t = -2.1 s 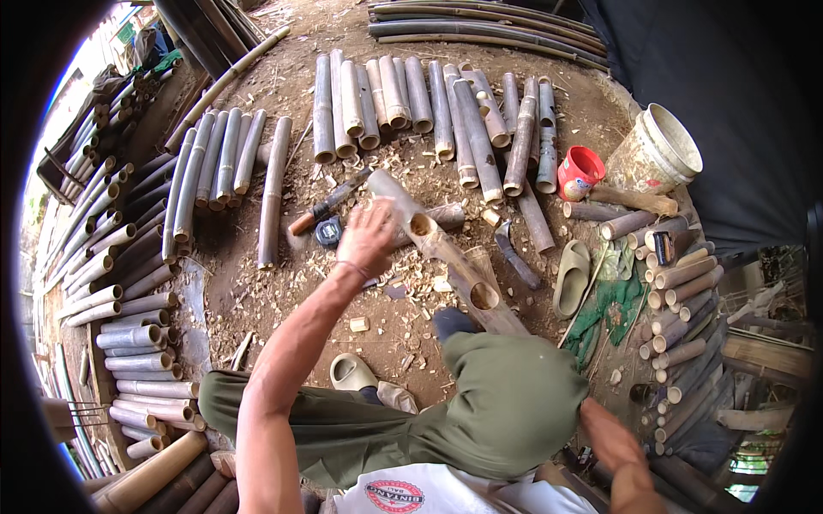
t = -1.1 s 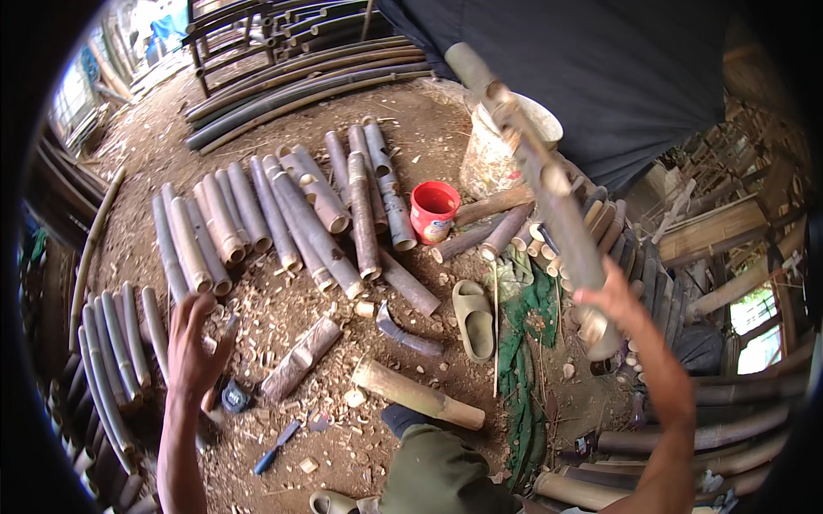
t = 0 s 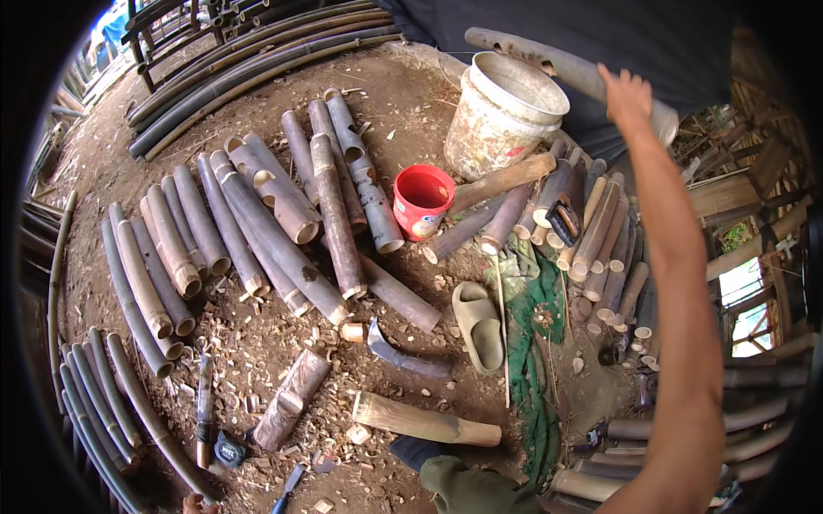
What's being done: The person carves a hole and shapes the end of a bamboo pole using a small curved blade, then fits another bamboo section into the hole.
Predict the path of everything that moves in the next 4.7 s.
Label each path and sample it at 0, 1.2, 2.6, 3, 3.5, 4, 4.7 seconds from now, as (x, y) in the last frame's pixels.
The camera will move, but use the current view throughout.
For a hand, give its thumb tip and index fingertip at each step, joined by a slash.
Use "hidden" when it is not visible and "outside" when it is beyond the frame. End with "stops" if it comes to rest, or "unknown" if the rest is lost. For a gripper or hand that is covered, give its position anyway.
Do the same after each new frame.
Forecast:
grey-green bamboo pole with cut holes: (572, 71) (481, 157) (162, 441) (146, 394) stops
short brown bamboo pole with two holes: (274, 188) (274, 188) (274, 188) (274, 188) (263, 189) (210, 297) (126, 435)
left hand: (218, 506)/(206, 498) (221, 477)/(180, 439) (207, 488)/(202, 484) (177, 440)/(162, 443) (203, 458)/(167, 464) (186, 457)/(166, 462) (166, 472)/(142, 472)
right hand: (618, 104)/(601, 68) (529, 267)/(532, 218) (416, 412)/(397, 395) (351, 300)/(352, 272) (293, 233)/(310, 210) (261, 387)/(253, 342) (318, 340)/(318, 304)

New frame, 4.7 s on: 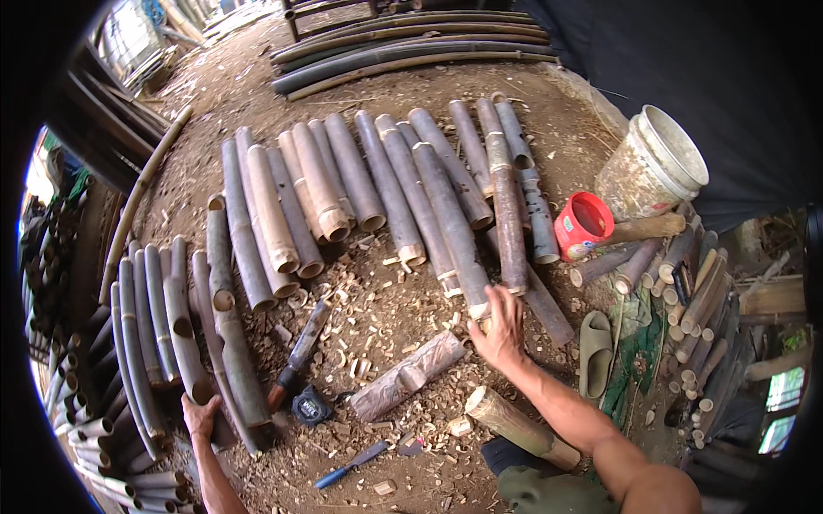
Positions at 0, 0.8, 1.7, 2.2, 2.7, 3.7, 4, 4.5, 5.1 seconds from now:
short brown bamboo pole with two holes: (188, 350) (204, 368) stops
mottled grey bamboo pole with two holes: (527, 177) (525, 173) (497, 266) (399, 413) (426, 408) (462, 419) (462, 419) (460, 427) (441, 419)
short notched wooden log: (408, 377) (414, 369) (400, 378) (400, 378) (400, 378) (412, 388) (414, 401) (399, 379) (399, 379)
left hand: (219, 400)/(187, 389) (396, 411)/(370, 369) (477, 357)/(443, 328) (421, 434)/(412, 411) (453, 444)/(432, 416) (386, 411)/(361, 387) (391, 401)/(356, 386) (443, 392)/(414, 390) (339, 369)/(316, 367)
right hand: (469, 323)/(486, 289) (525, 249)/(549, 235) (506, 417)/(522, 361) (572, 450)/(563, 442) outside/(527, 484) (538, 507)/(546, 475) (535, 505)/(542, 475) (526, 498)/(531, 472) (535, 496)/(537, 475)

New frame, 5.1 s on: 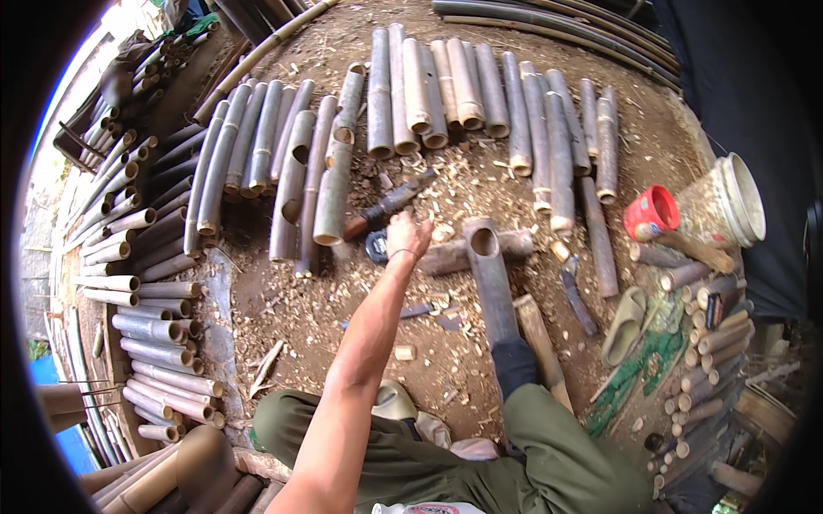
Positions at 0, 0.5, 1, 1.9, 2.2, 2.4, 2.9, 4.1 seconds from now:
plain brown bamboo section: (314, 184) (318, 186) (380, 199) (417, 215) (377, 212) (410, 287) (458, 235) (445, 164)
left hand: (430, 223)/(407, 218) (323, 278)/(297, 273) (424, 290)/(400, 275) (465, 214)/(428, 193) (455, 235)/(416, 210) (450, 322)/(364, 227) (501, 288)/(399, 195) (526, 151)/(444, 100)
right hand: (522, 437)/(531, 419) (568, 326)/(570, 307) (412, 208)/(399, 218) (447, 338)/(449, 299) (498, 317)/(507, 282) (574, 300)/(586, 278) (568, 318)/(580, 294) (571, 311)/(581, 292)

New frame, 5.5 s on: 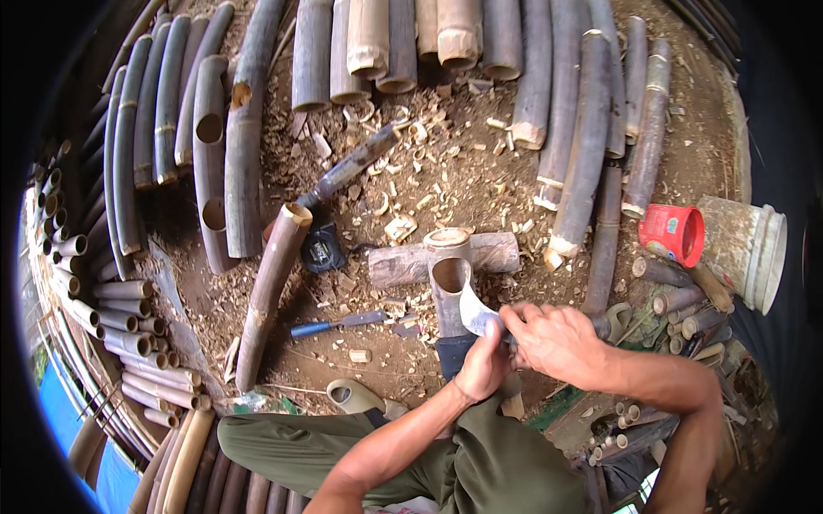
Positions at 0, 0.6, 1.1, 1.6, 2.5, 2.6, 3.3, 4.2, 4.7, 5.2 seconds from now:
small curved knife: (495, 324) (480, 323) (450, 324) (485, 312) (459, 327) (455, 327) (473, 334) (457, 328) (493, 317) (482, 320)
left hand: (493, 328)/(525, 317) (470, 302)/(491, 320) (452, 304)/(435, 334) (480, 295)/(504, 292) (457, 305)/(451, 344) (454, 305)/(443, 341) (467, 311)/(485, 317) (452, 306)/(447, 335) (487, 299)/(514, 294) (476, 302)/(500, 297)
right hand: (521, 342)/(513, 311) (490, 341)/(490, 323) (442, 349)/(448, 314) (511, 329)/(507, 309) (453, 349)/(455, 318) (447, 349)/(450, 315) (489, 355)/(481, 323) (445, 350)/(444, 328) (517, 332)/(515, 306) (508, 342)/(504, 311)

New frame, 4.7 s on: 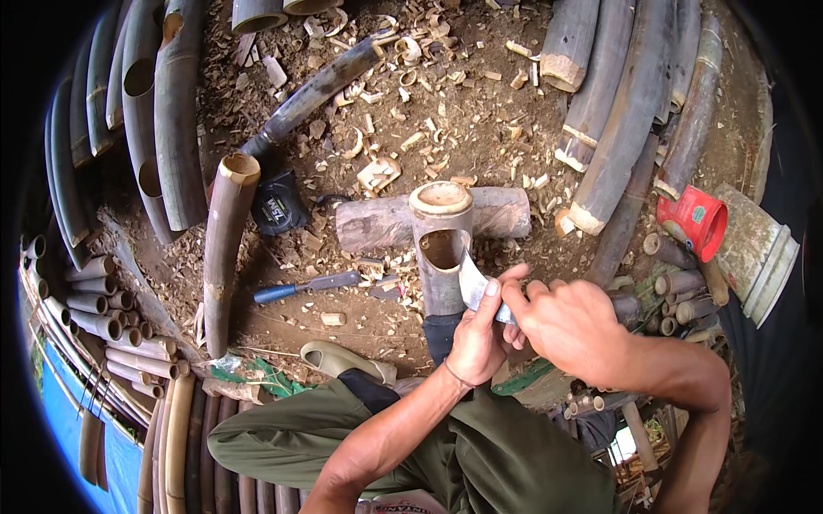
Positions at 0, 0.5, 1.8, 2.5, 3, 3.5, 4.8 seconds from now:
small curved knife: (498, 306) (485, 315) (479, 285) (501, 239) (467, 330) (388, 276) (415, 322)
left hand: (492, 280)/(523, 273) (479, 286)/(507, 277) (494, 255)/(503, 294) (432, 233)/(457, 249) (444, 376)/(433, 329) (345, 314)/(338, 278) (371, 361)/(375, 327)
right hand: (524, 325)/(525, 292) (513, 340)/(512, 301) (505, 297)/(504, 263) (473, 260)/(478, 247) (460, 305)/(452, 311) (422, 251)/(389, 262) (428, 308)/(415, 308)

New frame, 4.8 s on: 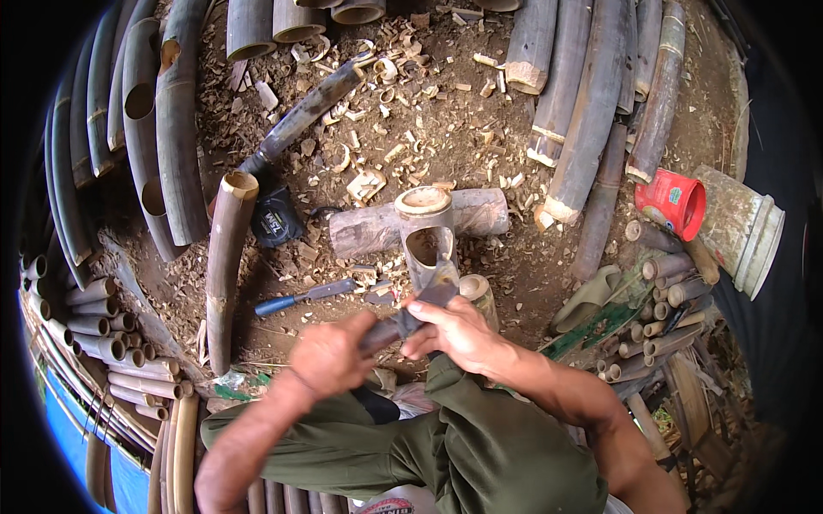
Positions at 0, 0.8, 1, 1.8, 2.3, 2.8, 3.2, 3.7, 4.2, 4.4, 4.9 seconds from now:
plain brown bamboo section: (224, 270) (224, 270) (224, 270) (224, 270) (224, 270) (218, 261) outside hidden outside outside outside
small curved knife: (406, 321) (416, 326) (409, 319) (383, 274) (419, 291) (538, 259) (535, 302) (526, 384) stops
left hand: (368, 363)/(369, 329) (367, 363)/(370, 327) (381, 362)/(377, 333) (358, 295)/(343, 277) (402, 319)/(376, 299) (235, 282)/(209, 239) unknown
right hand: (416, 305)/(405, 308) (423, 314)/(406, 310) (415, 302)/(407, 304) (393, 266)/(374, 262) (429, 279)/(411, 278) (526, 261)/(545, 245) (533, 293)/(557, 270) (599, 341)/(626, 318) unknown

